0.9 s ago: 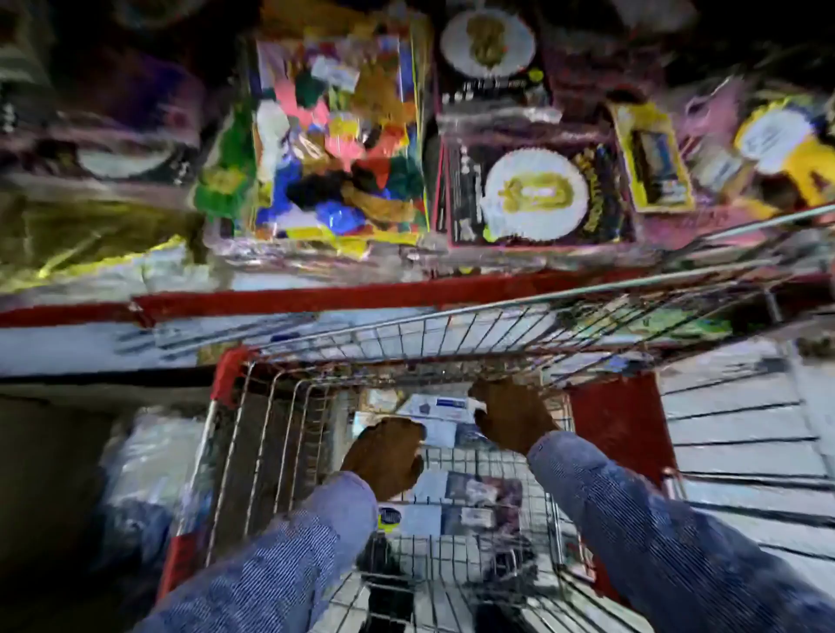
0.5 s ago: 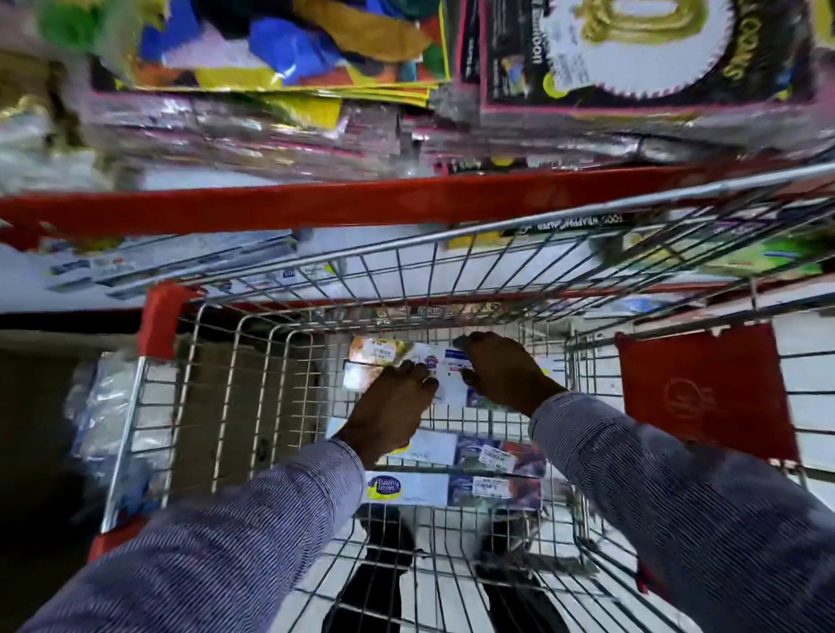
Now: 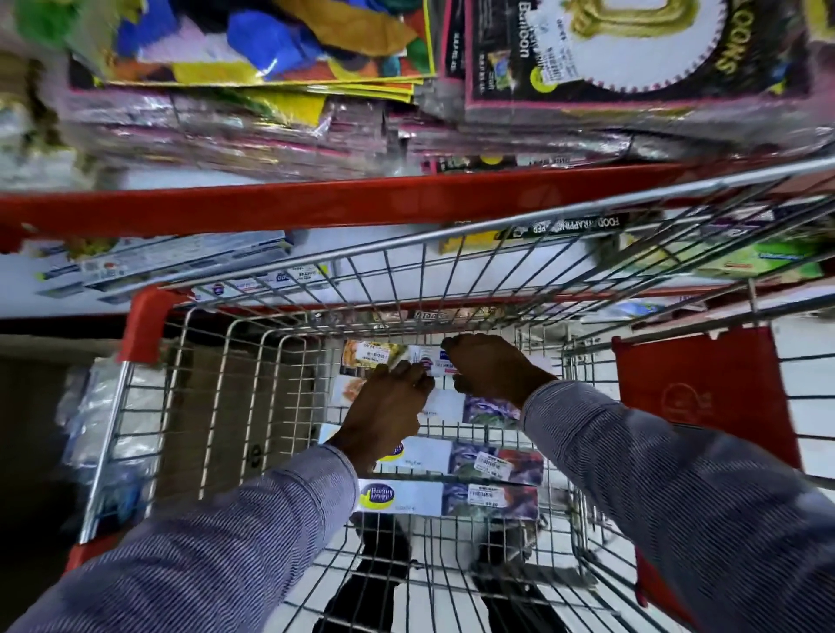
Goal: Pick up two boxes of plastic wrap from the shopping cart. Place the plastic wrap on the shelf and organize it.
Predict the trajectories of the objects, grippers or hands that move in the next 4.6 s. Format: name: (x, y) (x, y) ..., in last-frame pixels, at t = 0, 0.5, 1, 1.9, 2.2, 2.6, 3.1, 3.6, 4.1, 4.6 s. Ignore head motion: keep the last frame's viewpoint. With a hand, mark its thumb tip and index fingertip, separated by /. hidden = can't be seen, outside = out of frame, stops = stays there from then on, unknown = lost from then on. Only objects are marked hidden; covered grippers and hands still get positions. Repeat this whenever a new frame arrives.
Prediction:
white Freshwrapp box: (433, 358) (439, 288) hidden hidden hidden hidden hidden hidden hidden hidden
light blue cling film box: (438, 402) (480, 465) hidden hidden hidden hidden hidden hidden hidden hidden
left hand: (408, 406)/(426, 370) (427, 520)/(455, 371) unknown
right hand: (461, 374)/(446, 333) (479, 326)/(479, 249) unknown

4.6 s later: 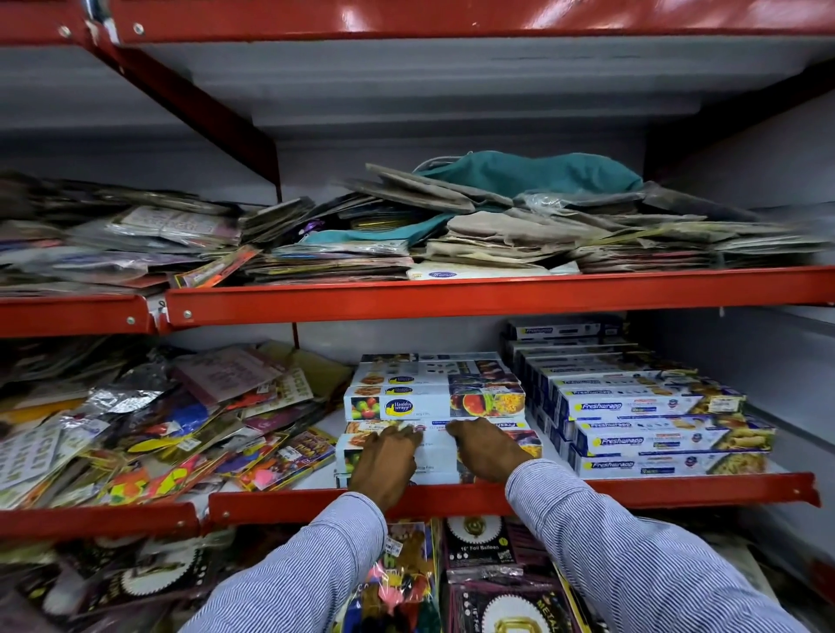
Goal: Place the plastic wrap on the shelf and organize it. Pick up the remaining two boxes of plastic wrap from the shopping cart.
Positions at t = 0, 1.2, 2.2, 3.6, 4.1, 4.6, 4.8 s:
light blue cling film box: hidden outside outside (430, 412) (427, 416) (436, 395) (436, 402)
light blue cling film box: hidden outside outside (437, 485) (437, 468) (438, 423) (438, 427)
left hand: (402, 455)/(419, 430) outside outside (410, 492)/(428, 455) (410, 476)/(426, 441) (420, 429)/(423, 396) (422, 423)/(427, 402)
right hand: (469, 446)/(456, 435) outside outside (441, 423)/(436, 400) (435, 415)/(436, 397) (446, 392)/(457, 408) (447, 398)/(454, 408)

